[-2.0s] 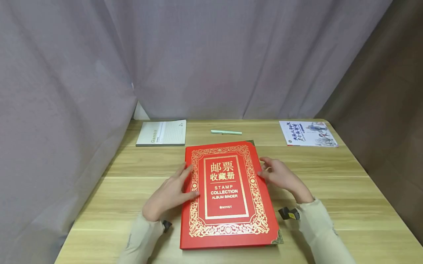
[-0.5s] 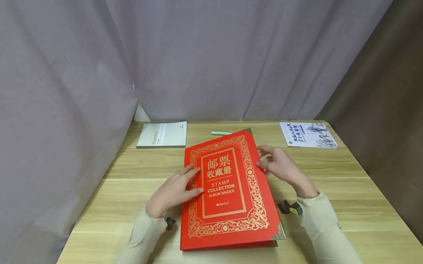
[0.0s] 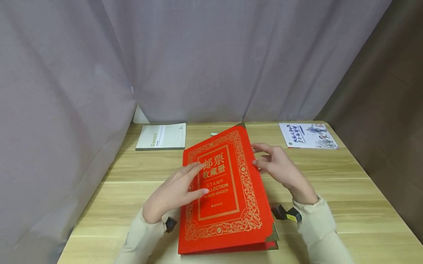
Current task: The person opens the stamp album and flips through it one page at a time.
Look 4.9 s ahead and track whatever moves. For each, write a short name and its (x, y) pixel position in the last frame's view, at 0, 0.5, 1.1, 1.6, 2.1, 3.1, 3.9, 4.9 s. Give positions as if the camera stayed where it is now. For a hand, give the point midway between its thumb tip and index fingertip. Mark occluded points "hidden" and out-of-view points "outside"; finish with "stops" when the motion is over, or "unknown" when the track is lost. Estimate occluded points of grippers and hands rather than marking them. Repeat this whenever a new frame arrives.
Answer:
red stamp album: (221, 188) (215, 187) (208, 185) (206, 179) (203, 176) (193, 178) (184, 181) (153, 185)
left hand: (214, 177) (221, 179) (236, 191) (241, 197) (241, 218) (217, 216) (204, 219) (143, 208)
right hand: (259, 153) (252, 156) (243, 158) (238, 165) (233, 170) (239, 159) (245, 161) (247, 171)

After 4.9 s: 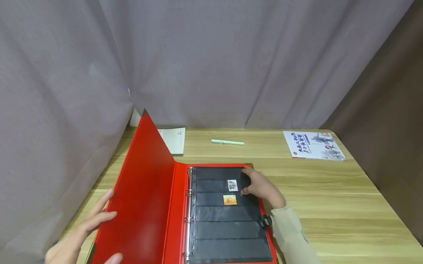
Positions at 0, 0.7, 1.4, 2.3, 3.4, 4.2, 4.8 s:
red stamp album: (144, 202) (122, 204) (121, 208) (124, 213) stops
left hand: (132, 228) (84, 225) (82, 228) (110, 232) (152, 218) (172, 211) (173, 214)

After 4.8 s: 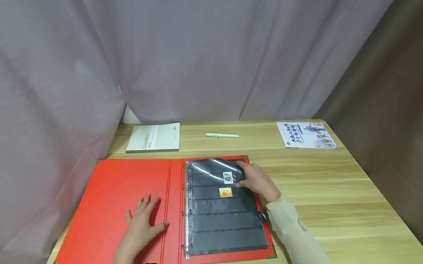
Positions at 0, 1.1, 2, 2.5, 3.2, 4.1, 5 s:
black album page with white and orange stamps: (223, 205) (224, 204) (224, 202) (224, 200) (219, 195) (205, 186) (194, 189)
left hand: (171, 209) (172, 208) (172, 206) (171, 199) (189, 199) (221, 205) (194, 202)
right hand: (243, 174) (254, 175) (257, 183) (258, 189) (248, 192) (221, 199) (214, 202)

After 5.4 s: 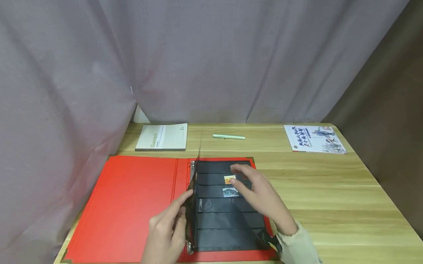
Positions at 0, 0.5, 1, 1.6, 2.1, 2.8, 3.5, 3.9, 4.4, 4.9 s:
black album page with white and orange stamps: (194, 189) (187, 189) (185, 190) (181, 188) (173, 188) (157, 196) (155, 202) (155, 203) stops
left hand: (195, 199) (185, 195) (178, 193) (172, 198) (160, 204) (130, 210) (124, 215) (124, 220) (126, 223) (131, 219)
right hand: (236, 174) (244, 170) (246, 172) (248, 174) stops

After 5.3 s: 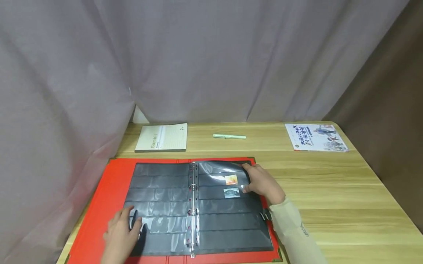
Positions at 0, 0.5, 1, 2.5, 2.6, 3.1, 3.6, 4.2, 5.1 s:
black album page with orange and gray-blue stamps: (231, 205) (231, 204) (231, 204) (232, 201) (232, 200) (230, 197) (227, 195) (218, 192) (204, 190)
left hand: (145, 211) (157, 206) (158, 208) (159, 209) (159, 209) (159, 209) (162, 207) (173, 195) (205, 184)
right hand: (249, 177) (250, 175) (258, 170) (263, 170) (263, 169) (259, 163) (250, 156) (237, 150) (214, 148)

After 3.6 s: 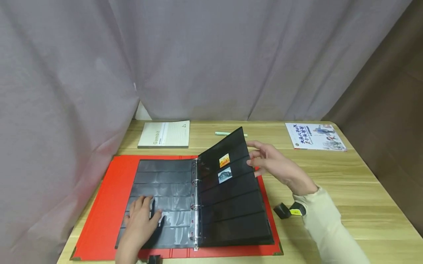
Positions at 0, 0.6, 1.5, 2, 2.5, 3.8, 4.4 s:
black album page with orange and gray-blue stamps: (229, 189) (221, 186) (208, 183) (197, 182) (179, 190) (159, 200) (161, 203)
left hand: (165, 202) (176, 189) (210, 177) (215, 181) (177, 179) (135, 195) (140, 200)
right hand: (253, 152) (240, 145) (218, 143) (204, 142) (224, 144) (252, 161) (252, 166)

